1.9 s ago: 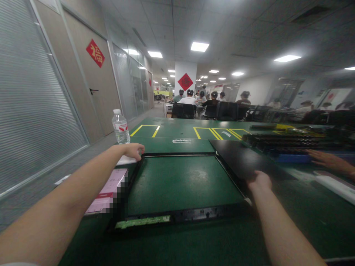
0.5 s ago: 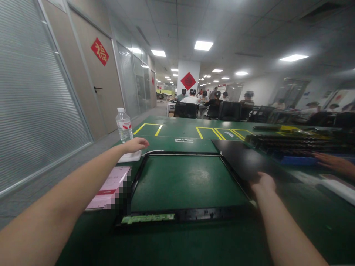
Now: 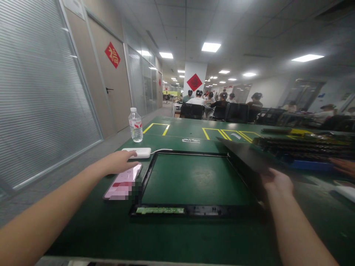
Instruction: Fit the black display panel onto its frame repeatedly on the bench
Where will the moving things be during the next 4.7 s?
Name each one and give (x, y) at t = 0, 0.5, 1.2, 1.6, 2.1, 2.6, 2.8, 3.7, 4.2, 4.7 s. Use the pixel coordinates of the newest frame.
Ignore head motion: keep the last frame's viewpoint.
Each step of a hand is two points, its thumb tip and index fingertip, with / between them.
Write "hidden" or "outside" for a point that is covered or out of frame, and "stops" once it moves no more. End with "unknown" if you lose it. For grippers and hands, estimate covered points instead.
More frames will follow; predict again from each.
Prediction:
black display panel: (250, 157) (239, 152) (186, 163) (189, 168) (191, 173) (193, 175) (193, 174) (197, 179) (201, 181) (200, 181)
short white charging cable: (161, 150) (161, 150) (161, 150) (161, 150) (161, 150) (161, 150) (161, 150) (161, 150) (156, 149) (148, 149)
left hand: (140, 164)/(137, 158) (150, 159)/(150, 154) (144, 158)/(151, 151) (149, 164)/(153, 156) (155, 173)/(157, 163) (159, 175)/(158, 165) (160, 174)/(158, 165) (160, 186)/(162, 175) (159, 185)/(163, 173) (146, 179)/(150, 165)
right hand: (266, 170)/(273, 168) (266, 163)/(268, 162) (242, 169)/(238, 165) (244, 168)/(242, 167) (244, 171)/(243, 171) (245, 173)/(243, 173) (244, 173)/(242, 173) (175, 149)/(171, 145) (172, 152)/(170, 152) (157, 146)/(158, 145)

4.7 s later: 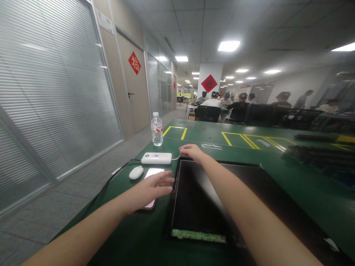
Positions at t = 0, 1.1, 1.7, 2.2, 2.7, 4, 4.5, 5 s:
smartphone with pink screen: (151, 183) (154, 152) (157, 151) (156, 153) (155, 156) hidden (153, 175) (153, 183)
white power bank: (156, 158) (156, 158) (156, 158) (156, 158) (156, 158) (153, 169) (134, 179) (134, 179)
short white charging cable: (177, 158) (169, 154) (169, 155) (169, 156) hidden (137, 218) stops
left hand: (174, 190)/(174, 173) (160, 143)/(155, 147) (159, 140)/(154, 145) unknown
right hand: (178, 151)/(179, 150) (167, 154)/(168, 155) (168, 156)/(166, 157) (167, 159)/(172, 145) (160, 164)/(168, 149) unknown

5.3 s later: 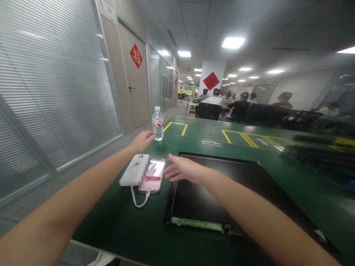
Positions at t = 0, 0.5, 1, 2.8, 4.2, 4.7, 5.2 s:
black display panel: (229, 191) (229, 191) (229, 191) (220, 183) (220, 179) stops
left hand: (154, 138)/(155, 138) (165, 147)/(165, 143) unknown
right hand: (169, 156)/(164, 162) (239, 153)/(231, 154) (171, 160)/(168, 162) (280, 195)/(275, 191) (277, 193)/(274, 188) (279, 193)/(274, 191) (278, 191)/(272, 187)

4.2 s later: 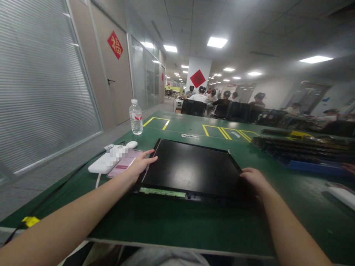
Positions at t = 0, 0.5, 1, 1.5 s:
left hand: (160, 157)/(154, 150) (161, 161)/(160, 152) (162, 158)/(162, 148) (162, 156)/(160, 141)
right hand: (240, 175)/(239, 172) (241, 175)/(238, 174) (241, 174)/(237, 171) (241, 163)/(239, 163)

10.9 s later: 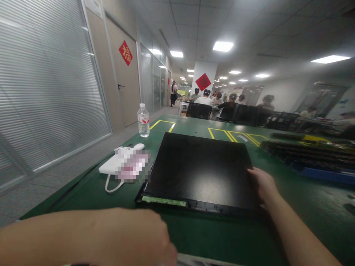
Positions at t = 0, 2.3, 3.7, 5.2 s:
black display panel: (202, 168) (202, 168) (203, 168) (193, 168)

